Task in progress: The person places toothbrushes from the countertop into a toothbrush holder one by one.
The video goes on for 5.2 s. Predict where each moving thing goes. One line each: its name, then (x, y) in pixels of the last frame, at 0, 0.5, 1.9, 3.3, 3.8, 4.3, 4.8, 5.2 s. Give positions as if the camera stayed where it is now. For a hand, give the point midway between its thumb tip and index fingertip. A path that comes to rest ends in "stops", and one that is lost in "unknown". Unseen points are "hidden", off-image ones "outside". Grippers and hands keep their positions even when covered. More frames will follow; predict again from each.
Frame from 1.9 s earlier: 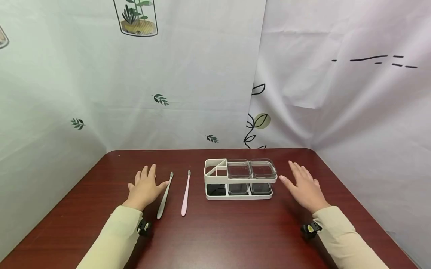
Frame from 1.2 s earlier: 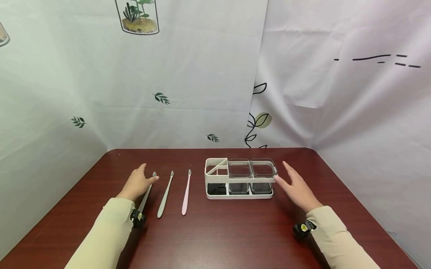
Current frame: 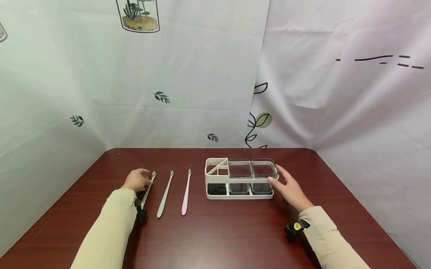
pale gray toothbrush: (146, 194) (146, 194) (146, 192) (173, 171) (183, 161) (193, 153) (201, 146) (206, 145)
left hand: (144, 179) (143, 182) (144, 182) (168, 152) (173, 142) (180, 134) (188, 130) (195, 132)

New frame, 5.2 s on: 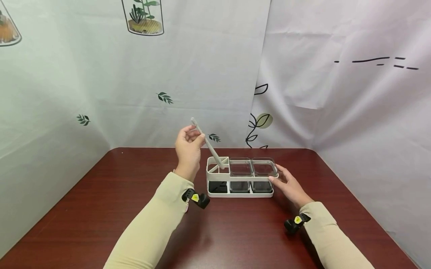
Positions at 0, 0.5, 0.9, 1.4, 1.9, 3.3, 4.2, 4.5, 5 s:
pale gray toothbrush: (208, 143) (215, 148) (219, 154) (221, 160) (224, 164) (227, 165) stops
left hand: (197, 131) (206, 135) (211, 141) (216, 147) (220, 151) (225, 155) (226, 155) (224, 154) (214, 148)

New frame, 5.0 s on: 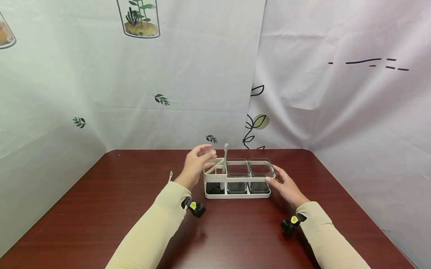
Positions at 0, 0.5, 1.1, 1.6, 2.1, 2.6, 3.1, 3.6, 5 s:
pale gray-green toothbrush: (170, 177) (170, 177) (170, 177) (170, 177) (170, 177) (170, 177) (170, 177) (170, 177) (163, 191)
left hand: (210, 149) (199, 148) (184, 149) (175, 154) (168, 158) (164, 163) (163, 168) (165, 171) (165, 179)

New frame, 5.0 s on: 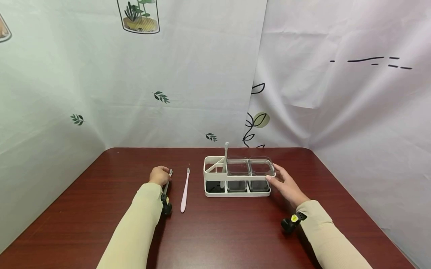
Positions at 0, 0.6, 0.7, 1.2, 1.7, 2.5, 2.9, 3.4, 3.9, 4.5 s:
pale gray-green toothbrush: (165, 191) (165, 191) (165, 191) (165, 190) (165, 188) (166, 184) (169, 183) (177, 179) (184, 175) (193, 169)
left hand: (164, 177) (164, 177) (164, 176) (164, 177) (164, 175) (166, 170) (168, 166) (175, 159) (181, 153) (185, 146)

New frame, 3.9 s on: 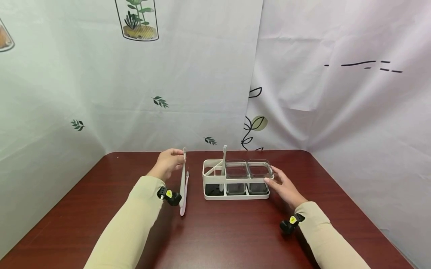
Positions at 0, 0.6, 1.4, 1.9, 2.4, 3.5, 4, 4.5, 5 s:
pale gray-green toothbrush: (183, 178) (192, 172) (202, 161) (204, 154) (204, 150) (213, 156) (214, 159) (216, 164) (217, 166)
left hand: (180, 157) (184, 149) (188, 141) (187, 137) (190, 135) (205, 143) (208, 145) (211, 149) (212, 152)

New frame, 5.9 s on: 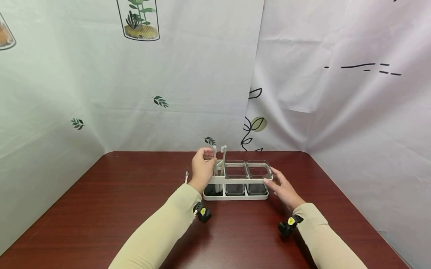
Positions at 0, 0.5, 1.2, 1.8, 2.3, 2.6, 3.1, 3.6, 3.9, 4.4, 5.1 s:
left hand: (212, 155) (212, 155) (212, 156) (208, 152) (197, 148) (192, 148) (185, 150) (180, 155) (180, 159) (180, 165) (181, 173)

